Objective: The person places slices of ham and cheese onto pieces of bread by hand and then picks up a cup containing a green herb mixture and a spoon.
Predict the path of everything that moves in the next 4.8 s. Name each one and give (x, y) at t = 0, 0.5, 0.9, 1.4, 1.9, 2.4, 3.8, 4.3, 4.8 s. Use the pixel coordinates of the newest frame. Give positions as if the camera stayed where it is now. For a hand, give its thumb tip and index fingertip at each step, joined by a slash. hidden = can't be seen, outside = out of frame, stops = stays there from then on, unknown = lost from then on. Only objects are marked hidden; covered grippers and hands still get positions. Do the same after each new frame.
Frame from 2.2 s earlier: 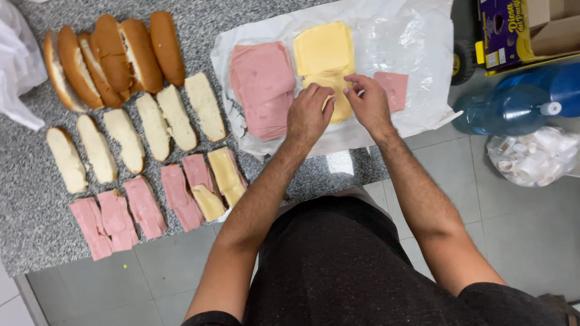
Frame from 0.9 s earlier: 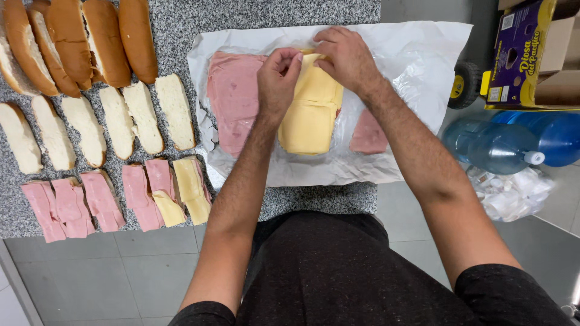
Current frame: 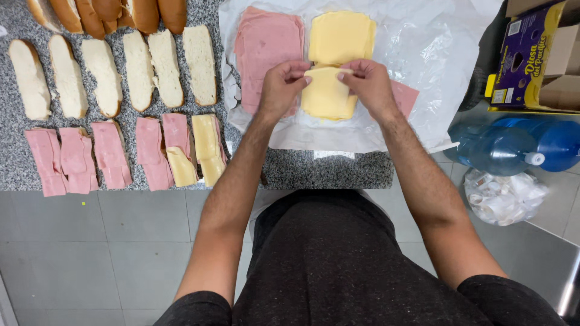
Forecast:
yellow cheese slice: (328, 83) (327, 96) (328, 95) (319, 95) (189, 140) (172, 133) stops
left hand: (316, 82)/(315, 64) (314, 101)/(316, 99) (322, 96)/(311, 96) (304, 107)/(300, 102) (184, 162)/(180, 158) (164, 153)/(159, 161) (359, 66)/(361, 44) (360, 58)/(358, 53) (352, 59)/(348, 58)
right hand: (336, 78)/(340, 70) (344, 102)/(341, 97) (339, 94)/(345, 87) (329, 108)/(334, 100) (178, 137)/(170, 121) (158, 121)/(153, 113) (369, 87)/(368, 74) (367, 62)/(362, 50) (365, 61)/(363, 52)

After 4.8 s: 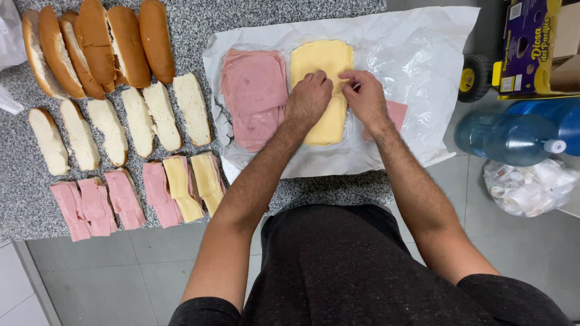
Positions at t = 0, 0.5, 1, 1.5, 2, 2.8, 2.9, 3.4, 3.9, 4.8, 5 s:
yellow cheese slice: (323, 62) (320, 67) (305, 77) (316, 110) (318, 124) (290, 153) (262, 170) (154, 209) (128, 198) (159, 210) (159, 210)
left hand: (332, 91)/(327, 91) (296, 52)/(296, 50) (282, 70)/(282, 62) (302, 108)/(302, 95) (296, 139)/(300, 135) (274, 177)/(270, 167) (251, 194)/(245, 182) (154, 231)/(149, 230) (132, 220)/(118, 223) (311, 150)/(313, 144) (329, 135)/(331, 126)
right hand: (346, 90)/(342, 81) (344, 65)/(338, 54) (312, 80)/(312, 75) (327, 104)/(329, 97) (346, 133)/(337, 127) (296, 161)/(291, 152) (265, 172)/(257, 161) (134, 217)/(125, 210) (115, 201)/(100, 198) (330, 145)/(332, 134) (345, 133)/(348, 123)

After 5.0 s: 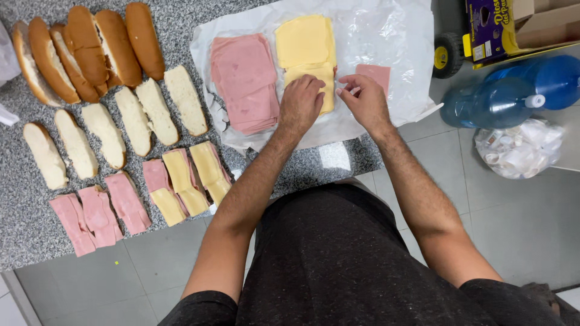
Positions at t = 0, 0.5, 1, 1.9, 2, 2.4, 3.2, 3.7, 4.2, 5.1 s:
yellow cheese slice: (304, 41) (304, 41) (304, 41) (303, 40) (280, 28) (299, 66) (298, 99) (297, 96) (211, 171) (142, 189)
left hand: (326, 98)/(326, 88) (328, 56)/(322, 58) (329, 56)/(322, 54) (283, 28)/(276, 16) (267, 19)/(260, 5) (288, 55)/(292, 41) (285, 108)/(287, 104) (287, 103)/(283, 97) (212, 193)/(205, 186) (152, 206)/(143, 206)
right hand: (340, 96)/(342, 86) (334, 58)/(328, 58) (329, 61)/(325, 57) (327, 64)/(328, 65) (328, 60)/(329, 59) (305, 74)/(293, 44) (313, 117)/(312, 108) (314, 103)/(317, 99) (210, 165)/(204, 155) (129, 181)/(120, 181)

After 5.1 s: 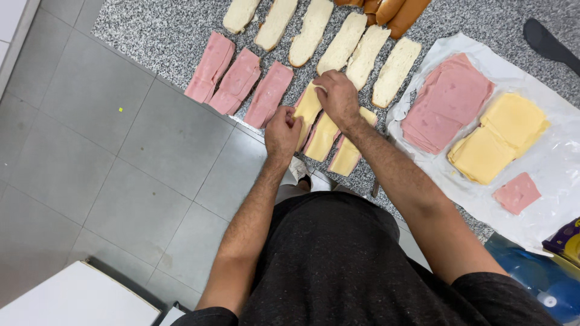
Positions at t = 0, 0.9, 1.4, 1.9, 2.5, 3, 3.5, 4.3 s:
left hand: (303, 124)/(295, 117) (317, 138)/(315, 130) (372, 146)/(375, 141) (400, 143)/(430, 104) (351, 84)/(403, 79) (359, 90)/(409, 83) (379, 103)/(425, 96) (470, 217)/(488, 187)
right hand: (315, 90)/(311, 84) (372, 146)/(375, 141) (406, 152)/(413, 145) (437, 144)/(475, 119) (571, 188)/(509, 144) outside/(518, 148) outside/(522, 154) (491, 227)/(524, 209)

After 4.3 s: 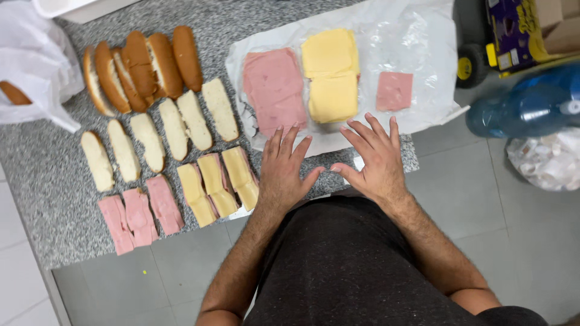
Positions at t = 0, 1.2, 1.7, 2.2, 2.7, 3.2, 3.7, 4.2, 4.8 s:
pink cup of green herbs with metal straw: hidden hidden outside (424, 77) (346, 166) (349, 232) outside outside outside
left hand: (324, 172)/(310, 143) (402, 146)/(400, 122) (388, 153)/(387, 133) (354, 172)/(354, 153) (298, 216)/(297, 198) (264, 260)/(259, 253) (314, 311)/(313, 322) (294, 290)/(291, 288) (275, 316)/(271, 320)
right hand: (328, 174)/(342, 135) outside outside (393, 108)/(405, 92) (318, 192)/(330, 153) (327, 264)/(327, 225) outside/(415, 317) outside outside

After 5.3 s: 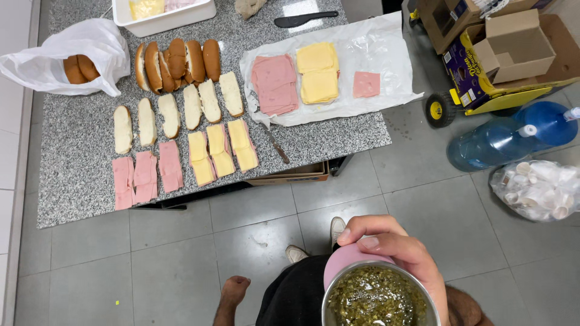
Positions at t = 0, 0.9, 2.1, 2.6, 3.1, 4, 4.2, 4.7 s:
pink cup of green herbs with metal straw: (377, 295) (366, 257) outside outside outside outside outside (421, 265)
right hand: (376, 295)/(367, 254) (369, 275)/(350, 217) outside/(149, 324) outside outside outside outside (395, 315)/(418, 246)

